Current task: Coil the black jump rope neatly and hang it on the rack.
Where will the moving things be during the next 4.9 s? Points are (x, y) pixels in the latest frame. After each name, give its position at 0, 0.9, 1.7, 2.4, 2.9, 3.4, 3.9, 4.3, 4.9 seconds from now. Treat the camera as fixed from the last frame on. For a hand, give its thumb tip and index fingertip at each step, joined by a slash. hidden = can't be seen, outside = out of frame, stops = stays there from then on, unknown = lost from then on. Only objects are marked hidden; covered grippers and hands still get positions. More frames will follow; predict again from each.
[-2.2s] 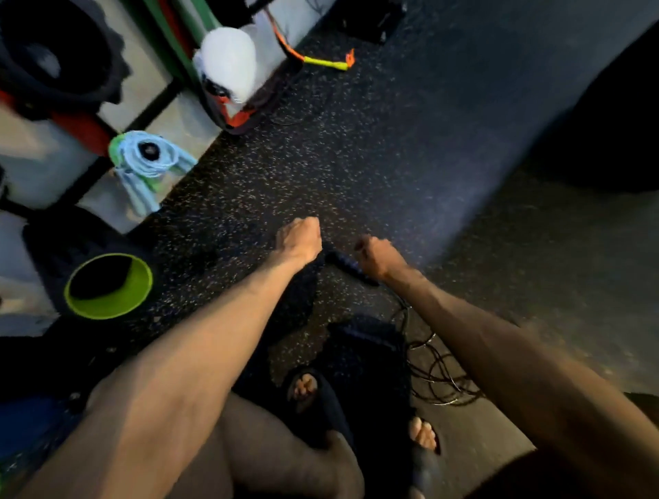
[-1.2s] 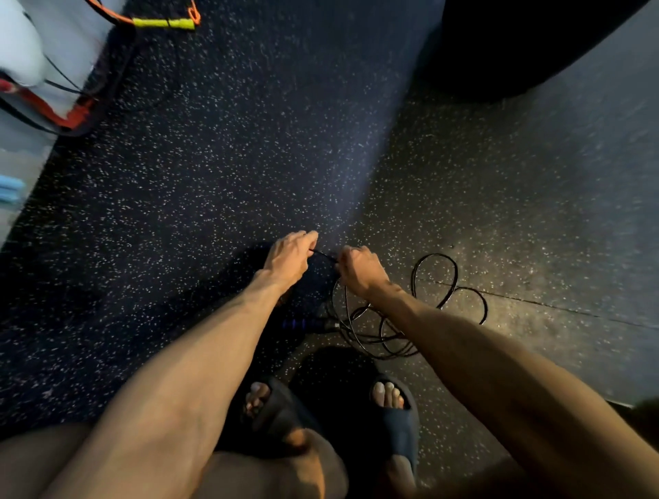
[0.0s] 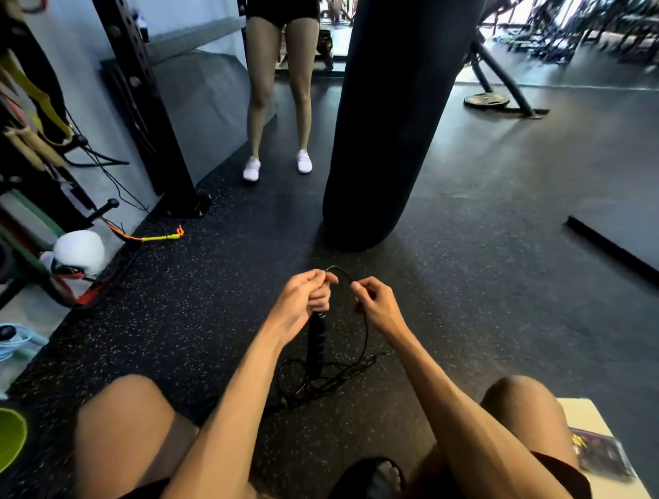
black jump rope: (321, 355) (318, 357) (308, 347) (310, 352) (311, 346) (311, 339) (309, 347) (306, 332) (313, 311)
left hand: (323, 276)/(336, 283) (324, 286)/(329, 301) (292, 257)/(302, 260) (317, 281)/(318, 299) (321, 279)/(312, 297) (295, 256)/(306, 260) (304, 266)/(309, 279) (324, 283)/(319, 301) (306, 257)/(314, 261)
right hand: (352, 287)/(353, 293) (335, 284)/(339, 286) (324, 317)/(331, 315) (324, 285)/(325, 293) (327, 280)/(336, 283) (325, 326)/(334, 320) (315, 301)/(318, 306) (331, 278)/(333, 285) (328, 320)/(328, 319)

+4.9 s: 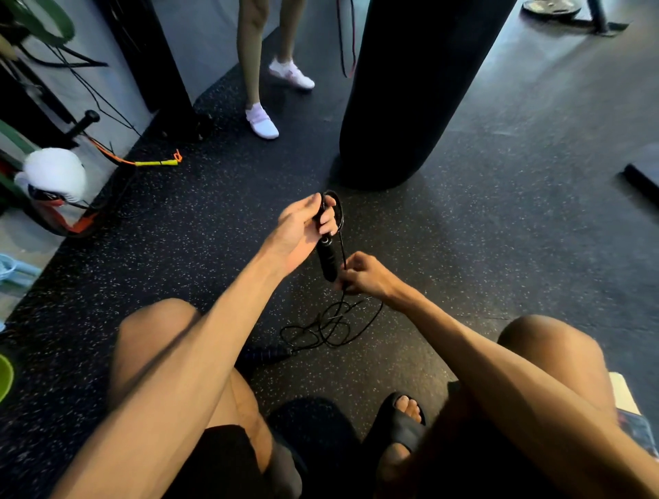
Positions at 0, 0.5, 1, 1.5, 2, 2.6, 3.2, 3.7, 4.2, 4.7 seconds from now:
black jump rope: (327, 268) (317, 266) (324, 282) (326, 257) (308, 252) (326, 270) (323, 244) (323, 254) (329, 263) (310, 236)
left hand: (322, 198)/(332, 205) (307, 197)/(316, 209) (344, 231)/(344, 255) (316, 192)/(329, 205) (296, 191)/(305, 204) (345, 227)/(342, 256) (309, 191)/(328, 198) (322, 217)/(322, 233) (340, 216)/(327, 240) (293, 184)/(310, 194)
right hand: (342, 274)/(343, 273) (331, 269)/(336, 275) (349, 230)/(354, 236) (352, 245)/(356, 251) (332, 275)/(341, 275) (351, 230)/(355, 234) (342, 275)/(349, 274) (339, 256)/(342, 264) (356, 239)/(362, 248) (338, 264)/(342, 270)

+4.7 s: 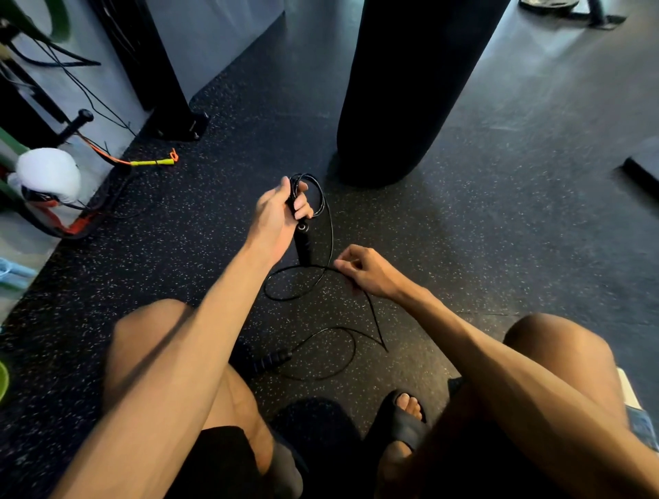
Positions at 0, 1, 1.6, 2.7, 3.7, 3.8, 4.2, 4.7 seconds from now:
black jump rope: (307, 235) (325, 254) (316, 243) (305, 227) (344, 260) (342, 257) (326, 224) (306, 229)
left hand: (289, 181)/(307, 191) (310, 191)/(321, 206) (319, 208)/(319, 221) (274, 183)/(294, 199) (346, 221)/(348, 247) (346, 214)/(346, 241) (303, 184)/(321, 197) (306, 195)/(315, 210)
right hand: (337, 262)/(340, 268) (342, 256)/(344, 261) (330, 255)/(333, 260) (363, 254)/(362, 259) (368, 211)/(371, 221) (367, 213)/(371, 222) (352, 246)/(354, 248) (327, 261)/(324, 260)

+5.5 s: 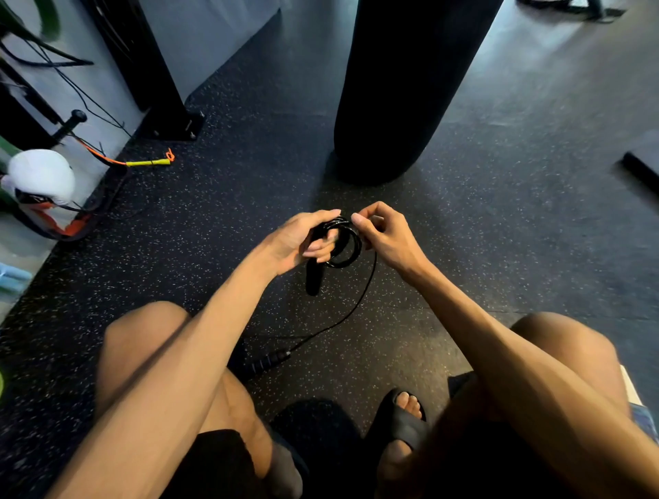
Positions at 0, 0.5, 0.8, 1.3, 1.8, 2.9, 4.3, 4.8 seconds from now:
black jump rope: (334, 252) (316, 217) (297, 214) (314, 244) (332, 254) (300, 208) (321, 226) (313, 206)
left hand: (341, 212)/(333, 238) (299, 180)/(314, 188) (293, 182)/(305, 191) (330, 217)/(329, 235) (338, 212)/(325, 239) (310, 206)/(309, 215) (308, 184)/(322, 209) (317, 196)/(325, 201)
right hand: (354, 216)/(359, 224) (338, 271)/(343, 273) (322, 280)/(328, 284) (335, 228)/(329, 242) (346, 218)/(357, 234) (328, 256)/(329, 259) (317, 254)/(316, 250) (322, 263)/(324, 259)

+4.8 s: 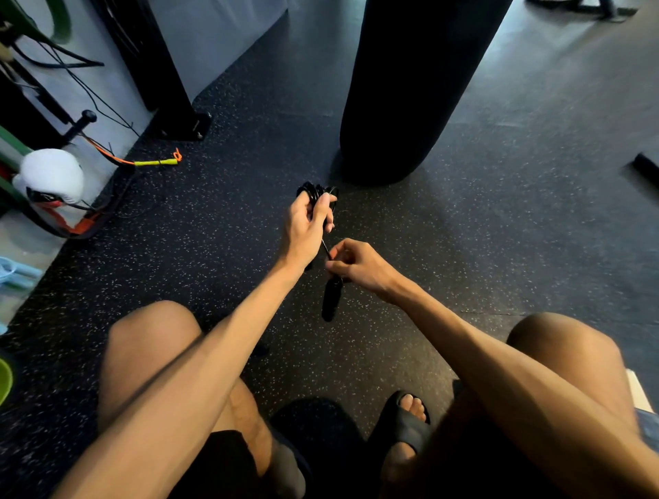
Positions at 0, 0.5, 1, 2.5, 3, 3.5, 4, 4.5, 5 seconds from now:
black jump rope: (318, 206) (309, 201) (294, 199) (343, 241) (342, 248) (260, 239) (174, 208) (107, 217) (45, 275)
left hand: (323, 196)/(330, 201) (311, 187)/(316, 195) (312, 199)/(302, 215) (330, 218)/(340, 227) (335, 257)/(336, 240) (252, 242)/(238, 230) (161, 197)/(150, 190) (91, 212)/(80, 203) (27, 272)/(12, 271)
right hand: (327, 263)/(329, 260) (321, 274)/(325, 270) (337, 268)/(339, 249) (350, 230)/(354, 224) (343, 240)/(348, 234) (274, 237)/(279, 232) (176, 202)/(184, 198) (109, 213)/(116, 207) (47, 262)/(49, 261)

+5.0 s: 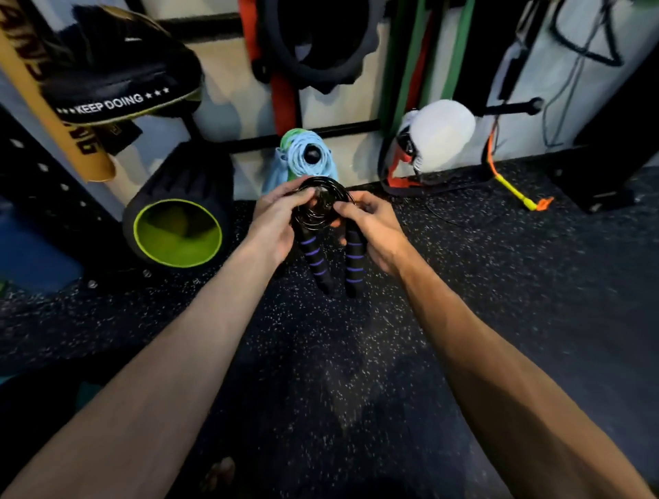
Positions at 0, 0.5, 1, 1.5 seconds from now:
black jump rope: (322, 211) (318, 169) (311, 159) (311, 159)
left hand: (315, 197)/(313, 183) (307, 156)/(302, 147) (295, 149)/(291, 146) (302, 152)/(296, 146)
right hand: (335, 204)/(338, 204) (330, 160)/(338, 162) (330, 153)/(324, 154) (329, 151)/(321, 158)

